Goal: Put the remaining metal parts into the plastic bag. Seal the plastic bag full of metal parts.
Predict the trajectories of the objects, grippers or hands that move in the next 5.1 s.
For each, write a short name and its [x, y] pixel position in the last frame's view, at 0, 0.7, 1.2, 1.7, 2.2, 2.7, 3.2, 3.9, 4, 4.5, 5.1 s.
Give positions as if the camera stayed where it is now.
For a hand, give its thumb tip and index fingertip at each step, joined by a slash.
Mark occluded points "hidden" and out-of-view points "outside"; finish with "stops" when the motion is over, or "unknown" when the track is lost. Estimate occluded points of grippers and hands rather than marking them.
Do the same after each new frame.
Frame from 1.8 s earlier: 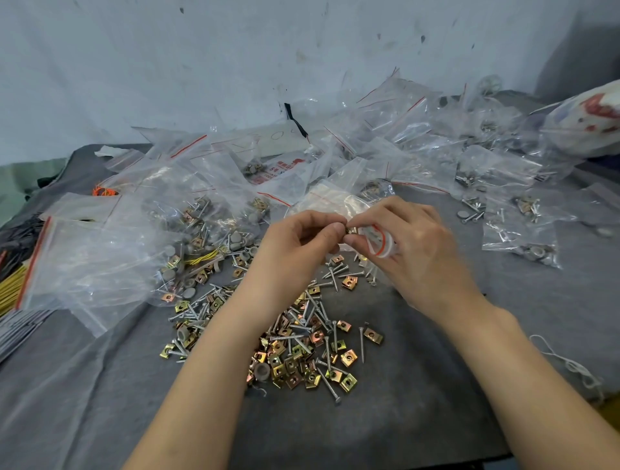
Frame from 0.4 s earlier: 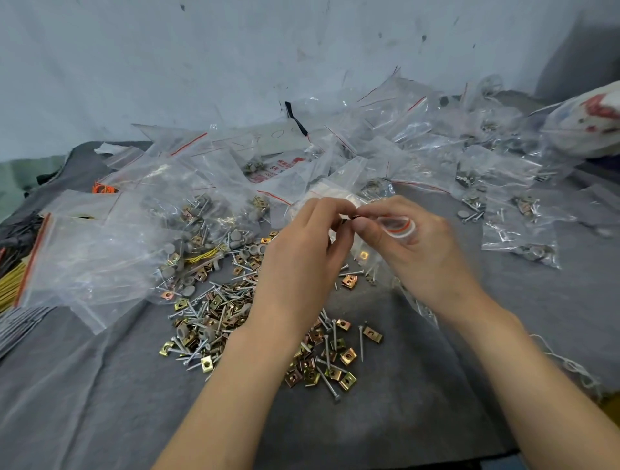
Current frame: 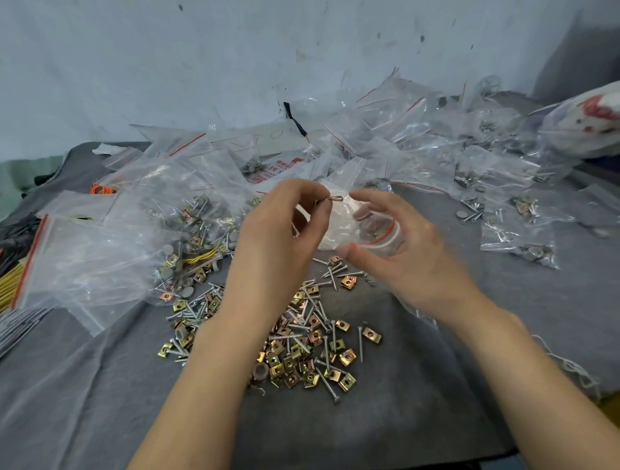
clear zip bag with metal parts: [384, 242] [382, 242] [383, 238] [384, 239] [395, 242] [366, 231] [356, 237] [363, 221] [364, 217] [351, 224] [356, 229]
small brass clip nut: [335, 199] [307, 196] [360, 206] [365, 205] hidden hidden hidden hidden hidden hidden hidden
left hand: [328, 205]/[327, 199] [302, 188]/[316, 181] [355, 209]/[362, 204] [360, 204]/[367, 196] [315, 211]/[359, 195] [358, 197]/[349, 197] [344, 180]/[343, 181] [333, 208]/[323, 217] [323, 192]/[315, 204] [299, 181]/[299, 200] [309, 193]/[315, 206]
right hand: [341, 246]/[350, 193] [342, 251]/[360, 181] [344, 247]/[365, 178] [347, 245]/[367, 178] [352, 231]/[374, 165] [364, 212]/[398, 142] [366, 205]/[363, 209] [401, 185]/[395, 191] [412, 180]/[404, 187] [400, 189]/[393, 195] [405, 187]/[397, 195]

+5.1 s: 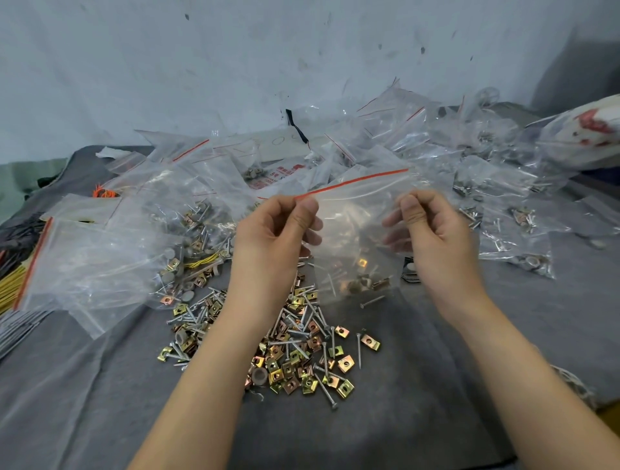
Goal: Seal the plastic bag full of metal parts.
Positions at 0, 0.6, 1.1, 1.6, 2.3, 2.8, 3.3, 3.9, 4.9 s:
clear zip bag with metal parts: [356, 236] [357, 241] [355, 242] [357, 243] [353, 244] [355, 249] stops
left hand: [310, 201]/[316, 214] [305, 201]/[312, 212] [313, 203]/[319, 214] [314, 205]/[324, 216] [323, 206]/[327, 212] [333, 209]/[337, 216] [349, 216]/[355, 216] [352, 216]/[358, 216] [347, 213]/[352, 218]
right hand: [404, 196]/[397, 204] [404, 191]/[397, 198] [400, 193]/[394, 200] [402, 191]/[396, 199] [395, 195]/[389, 200] [377, 205]/[371, 207] [365, 211]/[357, 204] [368, 211]/[360, 210] [373, 206]/[365, 205]

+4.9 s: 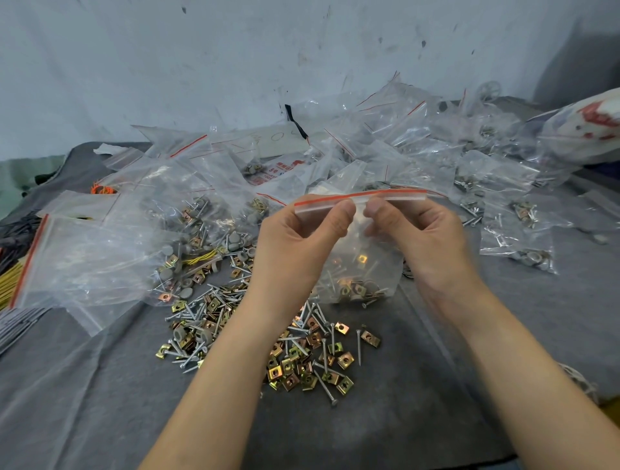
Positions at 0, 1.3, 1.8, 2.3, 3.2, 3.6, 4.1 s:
left hand: [346, 208]/[352, 212] [339, 203]/[343, 212] [338, 202]/[342, 211] [339, 201]/[343, 210] [340, 202]/[344, 213] [339, 199]/[344, 208] [373, 196]/[368, 196]
right hand: [373, 200]/[365, 199] [392, 190]/[382, 201] [399, 184]/[384, 192] [402, 184]/[389, 195] [391, 192]/[383, 203] [395, 186]/[384, 195] [377, 198]/[379, 200]

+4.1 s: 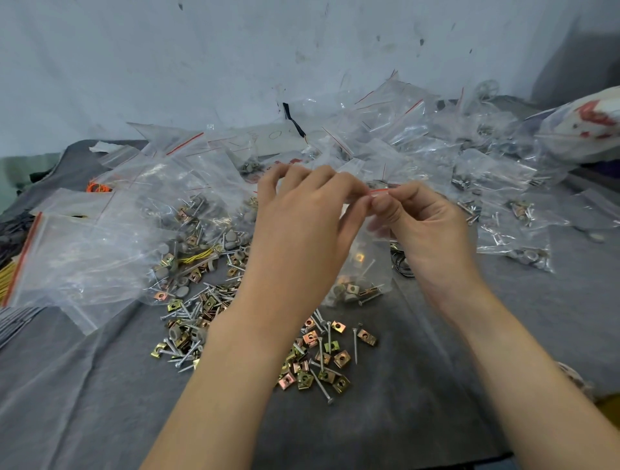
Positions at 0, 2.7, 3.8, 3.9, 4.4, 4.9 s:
clear zip bag with metal parts: [360, 252] [88, 269] stops
empty clear zip bag with red strip: hidden hidden [363, 177] [349, 185] [359, 183] [332, 202]
left hand: [369, 194]/[364, 194] [142, 167]/[144, 147] [306, 149]/[321, 162] [291, 159]/[304, 172] [274, 201]/[278, 196] [316, 205]/[312, 206]
right hand: [373, 196]/[375, 198] [356, 225]/[354, 208] [375, 191]/[379, 183] [374, 196]/[369, 204] [415, 179]/[397, 187] [352, 221]/[352, 215]

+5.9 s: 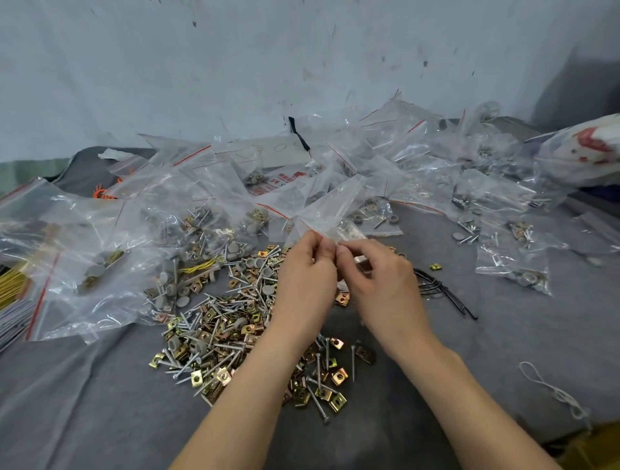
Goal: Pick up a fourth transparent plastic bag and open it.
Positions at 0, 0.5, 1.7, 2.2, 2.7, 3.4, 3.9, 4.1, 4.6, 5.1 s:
empty clear zip bag with red strip: [327, 221] [330, 217] [326, 216] [330, 216] [332, 217] [337, 222] [346, 216] [342, 208] [333, 223] [345, 239]
left hand: [327, 242]/[338, 251] [333, 234]/[341, 243] [338, 234]/[350, 240] [333, 234]/[344, 246] [335, 235]/[346, 246] [340, 239]/[334, 254] [344, 241]/[340, 228] [346, 243]/[361, 233] [326, 250]/[339, 252] [327, 223]/[350, 238]
right hand: [339, 248]/[332, 248] [351, 242]/[335, 254] [347, 248]/[340, 233] [345, 248]/[332, 236] [346, 248]/[330, 247] [359, 243]/[361, 258] [355, 238]/[362, 246] [354, 241]/[361, 245] [336, 254]/[346, 262] [385, 220]/[384, 208]

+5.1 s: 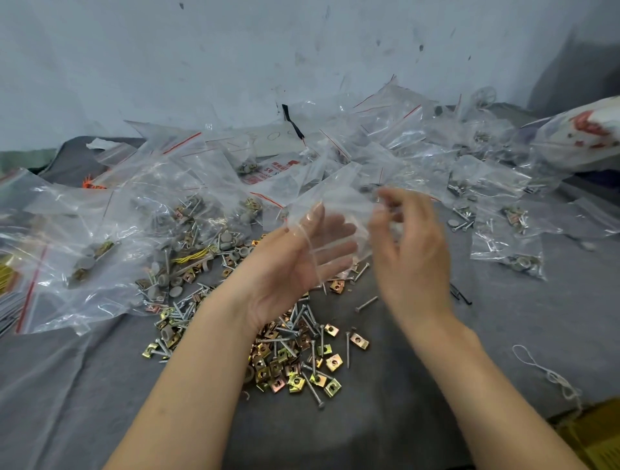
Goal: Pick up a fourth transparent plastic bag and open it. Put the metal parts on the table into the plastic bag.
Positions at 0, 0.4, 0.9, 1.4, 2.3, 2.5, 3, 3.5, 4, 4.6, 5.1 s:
empty clear zip bag with red strip: [339, 225] [359, 233] [356, 236] [374, 256] [357, 265] [359, 264] [359, 258] [354, 261] [352, 261] [353, 264] [352, 258]
small grey metal parts: hidden hidden hidden hidden hidden hidden hidden [257, 262] [252, 254] [287, 246] [322, 239]
left hand: [320, 209]/[344, 225] [336, 235]/[344, 204] [338, 244]/[348, 226] [372, 265]/[354, 228] [285, 230]/[291, 230] [269, 251]/[249, 232] [275, 256]/[269, 242] [265, 263]/[272, 259] [254, 252]/[267, 245] [253, 235]/[260, 229] [328, 241]/[322, 230]
right hand: [379, 205]/[379, 194] [407, 205]/[400, 213] [406, 226]/[397, 242] [391, 218]/[402, 192] [327, 290]/[332, 244] [329, 290]/[333, 238] [333, 279]/[340, 226] [330, 282]/[336, 227] [329, 284]/[335, 227] [333, 295]/[333, 230] [329, 283]/[338, 218]

